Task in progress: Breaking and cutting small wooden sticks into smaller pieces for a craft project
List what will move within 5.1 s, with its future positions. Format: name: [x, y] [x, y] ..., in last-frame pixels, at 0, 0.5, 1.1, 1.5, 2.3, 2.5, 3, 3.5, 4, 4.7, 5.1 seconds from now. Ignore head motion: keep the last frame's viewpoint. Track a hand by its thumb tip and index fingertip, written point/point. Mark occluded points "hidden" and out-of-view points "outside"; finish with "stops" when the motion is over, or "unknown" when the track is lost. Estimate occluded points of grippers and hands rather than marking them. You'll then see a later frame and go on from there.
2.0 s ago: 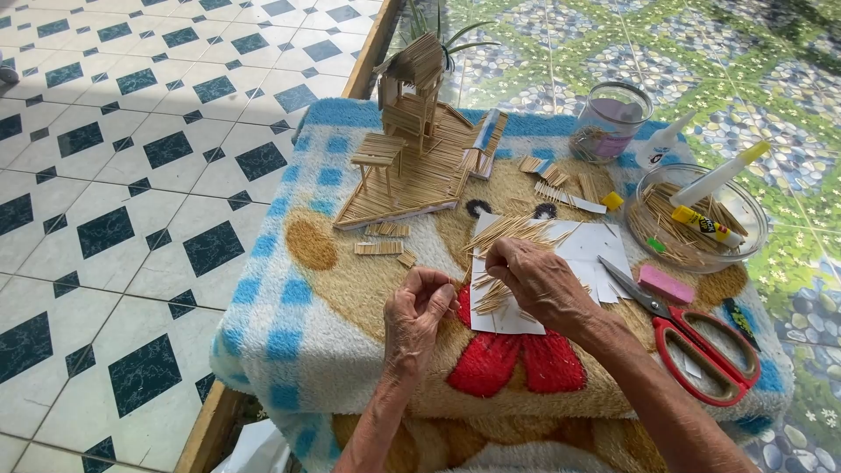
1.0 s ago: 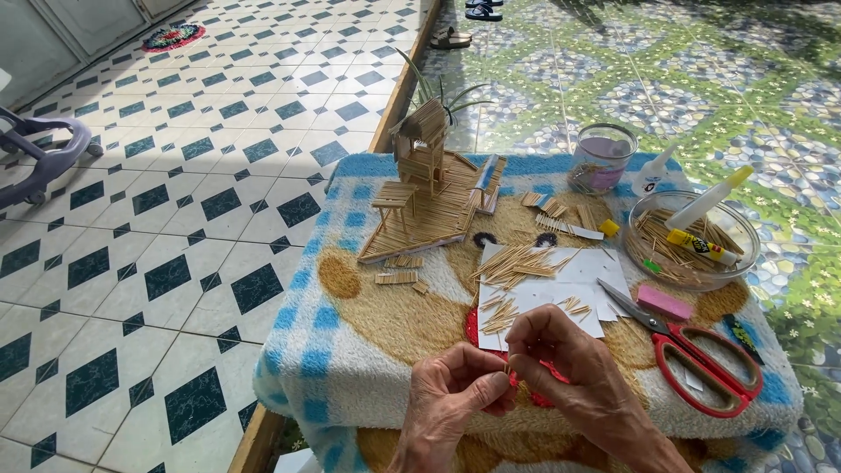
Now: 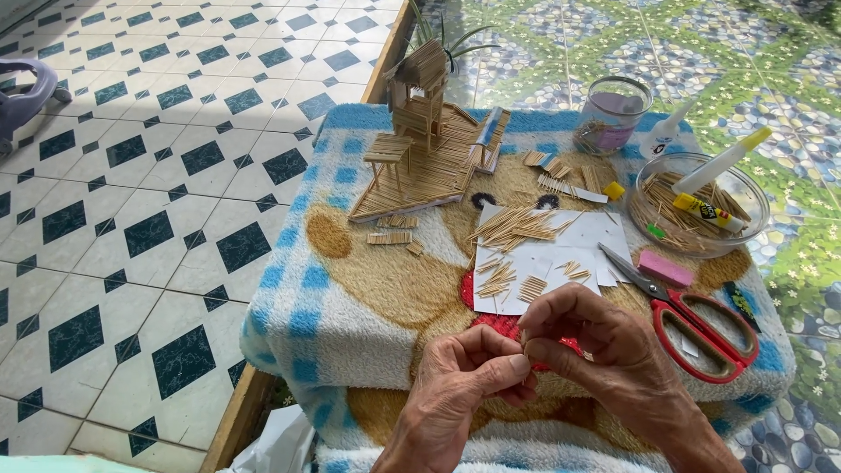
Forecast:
small bunch of short wooden sticks: [526, 352] [537, 358] [507, 346] [498, 341] [512, 347] [511, 347] [490, 327] [492, 334] [509, 346] [517, 348] [511, 339]
left hand: [527, 363]/[524, 363] [537, 368]/[538, 373] [503, 343]/[501, 337] [493, 338]/[494, 335] [505, 346]/[501, 341] [504, 345]/[500, 340] [484, 326]/[488, 331] [494, 332]/[489, 330] [508, 348]/[503, 343] [511, 350]/[503, 344] [505, 344]/[503, 335]
right hand: [531, 347]/[532, 327] [542, 354]/[540, 333] [512, 362]/[522, 360] [513, 363]/[520, 364] [522, 357]/[533, 378] [524, 354]/[529, 380] [534, 339]/[516, 373] [527, 357]/[519, 367] [527, 364]/[535, 360] [532, 360]/[535, 360] [529, 357]/[532, 360]

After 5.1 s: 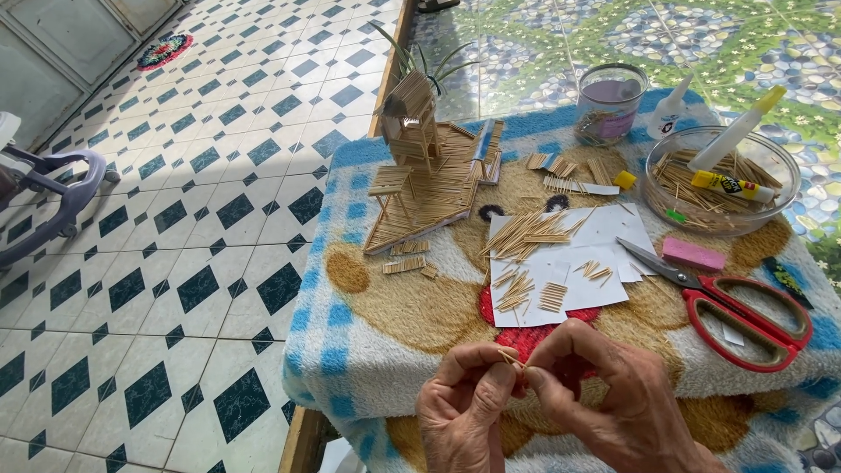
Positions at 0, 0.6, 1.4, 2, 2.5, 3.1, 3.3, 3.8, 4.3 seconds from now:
small bunch of short wooden sticks: [511, 360] [512, 360] [513, 358] [477, 341] [450, 329] [462, 332] [463, 333] [474, 336] [486, 339]
left hand: [505, 366]/[504, 356] [506, 363]/[504, 362] [513, 362]/[511, 358] [473, 345]/[475, 340] [449, 338]/[454, 332] [458, 340]/[463, 338] [459, 341]/[464, 338] [469, 345]/[471, 342] [480, 343]/[484, 343]
right hand: [530, 377]/[533, 380] [523, 380]/[526, 385] [513, 393]/[499, 350] [592, 282]/[590, 276] [614, 264]/[613, 261] [575, 254]/[575, 254] [598, 268]/[598, 269] [597, 276]/[600, 278] [610, 257]/[608, 262]

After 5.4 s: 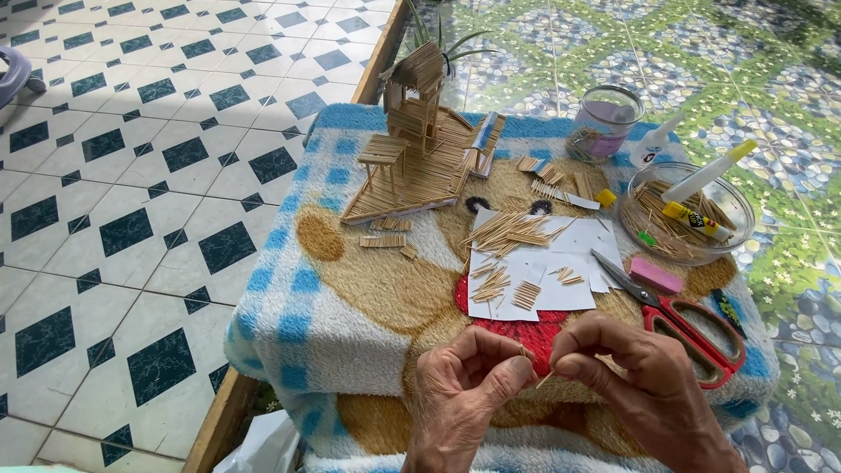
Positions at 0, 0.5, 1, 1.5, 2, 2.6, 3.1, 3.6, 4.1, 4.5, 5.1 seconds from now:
small bunch of short wooden sticks: [527, 355] [532, 356] [533, 363] [520, 356] [532, 368] [534, 368] [511, 343] [426, 294] [431, 297] [438, 299] [480, 322]
short wooden stick: [545, 378] [544, 350] hidden hidden hidden hidden hidden hidden hidden hidden hidden
short wooden stick: hidden hidden hidden hidden hidden hidden hidden hidden hidden [469, 249] [487, 314]
left hand: [528, 362]/[525, 359] [535, 367]/[529, 360] [527, 368]/[525, 364] [518, 363]/[515, 364] [536, 381]/[527, 378] [538, 382]/[530, 376] [511, 347]/[511, 348] [426, 299]/[427, 302] [433, 301]/[433, 304] [439, 305]/[440, 305] [481, 325]/[480, 326]
right hand: [558, 360]/[559, 364] [565, 354]/[570, 353] [547, 401]/[547, 382] [543, 403]/[542, 354] [528, 410]/[526, 338] [528, 406]/[527, 350] [532, 395]/[532, 327] [484, 260]/[482, 260] [473, 269]/[481, 266] [480, 252]/[479, 251] [497, 315]/[493, 303]

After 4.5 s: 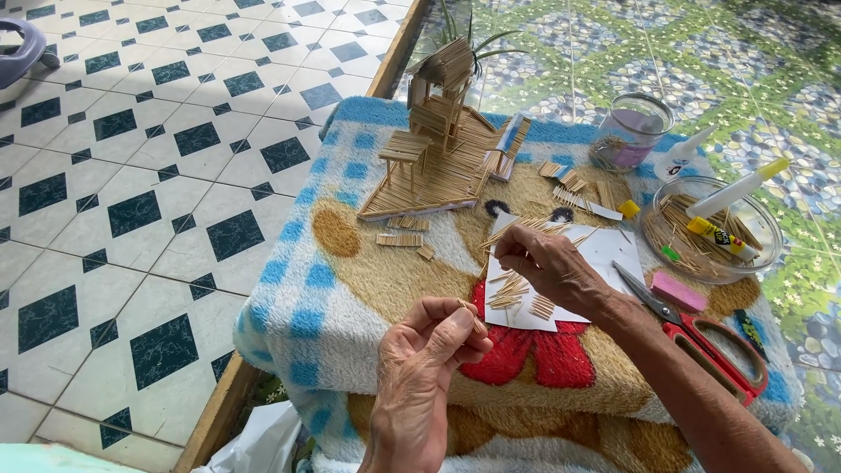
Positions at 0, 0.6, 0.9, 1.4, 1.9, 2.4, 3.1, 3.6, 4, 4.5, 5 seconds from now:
small bunch of short wooden sticks: [468, 307] [510, 334] [511, 334] [504, 331] [509, 332] [511, 333] [512, 333] [514, 334] [508, 333] [527, 349] [526, 347]
short wooden stick: [491, 255] [518, 327] [518, 339] [520, 341] hidden hidden hidden hidden hidden hidden hidden
left hand: [469, 314]/[468, 314] [512, 338]/[509, 338] [511, 340]/[507, 342] [506, 337]/[499, 333] [507, 335]/[504, 335] [512, 339]/[506, 339] [513, 340]/[507, 338] [515, 341]/[509, 341] [509, 337]/[504, 342] [531, 353]/[524, 358] [528, 351]/[525, 357]
right hand: [504, 259]/[502, 258] [529, 328]/[525, 315] [527, 338]/[519, 323] [532, 349]/[538, 342] [518, 349]/[520, 351] [515, 349]/[517, 357] [518, 357]/[509, 360] [517, 356]/[513, 362] [515, 390]/[517, 341] [527, 390]/[516, 339] [527, 383]/[516, 335]

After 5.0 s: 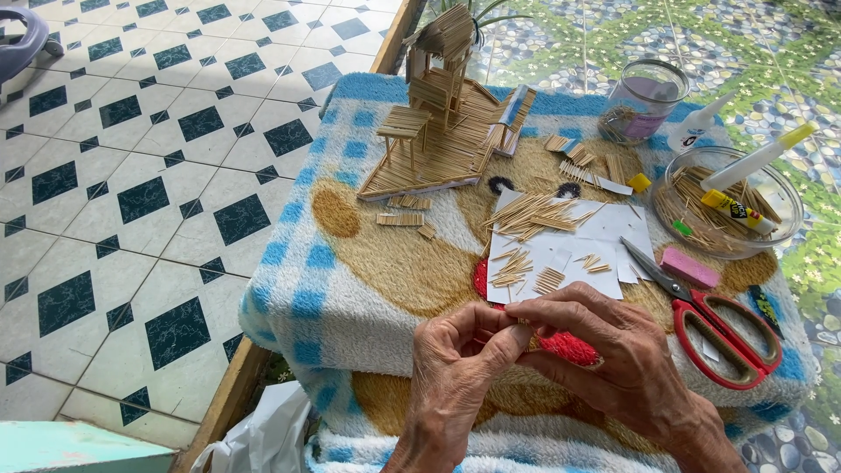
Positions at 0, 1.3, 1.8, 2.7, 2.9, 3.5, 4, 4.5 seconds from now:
small bunch of short wooden sticks: [524, 323] [485, 293] [483, 291] [505, 305] [519, 312] [532, 321] [525, 320] [532, 325]
short wooden stick: hidden hidden [501, 263] [510, 299] hidden hidden hidden hidden
left hand: [527, 328]/[524, 333] [487, 298]/[488, 299] [487, 295]/[485, 299] [505, 310]/[502, 312] [517, 317]/[513, 325] [530, 327]/[527, 335] [524, 323]/[519, 326] [531, 327]/[527, 337]
right hand: [524, 360]/[513, 312] [509, 278]/[508, 276] [509, 263]/[513, 265] [526, 312]/[513, 291] [535, 321]/[536, 298] [548, 338]/[550, 295] [526, 357]/[524, 305] [527, 358]/[529, 315]

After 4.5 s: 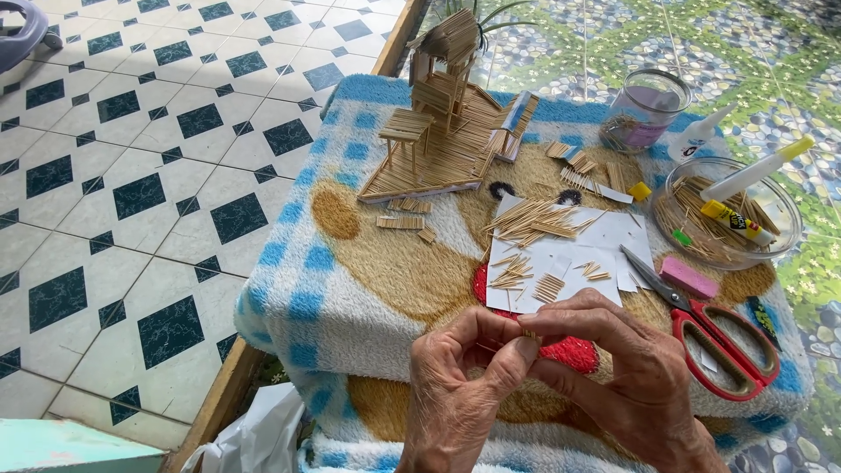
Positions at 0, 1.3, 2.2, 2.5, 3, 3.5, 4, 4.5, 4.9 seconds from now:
small bunch of short wooden sticks: [531, 335] [498, 310] [483, 298] [482, 299] [485, 299] [518, 319] [535, 333] [537, 338] [529, 332]
short wooden stick: hidden hidden hidden [500, 265] [514, 250] [539, 322] hidden hidden hidden
left hand: [531, 338]/[526, 347] [501, 317]/[500, 319] [486, 305]/[484, 305] [486, 304]/[484, 305] [490, 304]/[487, 306] [520, 326]/[517, 333] [536, 342]/[536, 345] [544, 349]/[539, 350] [535, 342]/[528, 340]
right hand: [526, 369]/[528, 326] [538, 298]/[536, 255] [501, 276]/[503, 274] [508, 267]/[509, 265] [521, 253]/[519, 247] [550, 318]/[545, 317] [545, 337]/[548, 335] [544, 340]/[549, 337] [522, 374]/[516, 318]

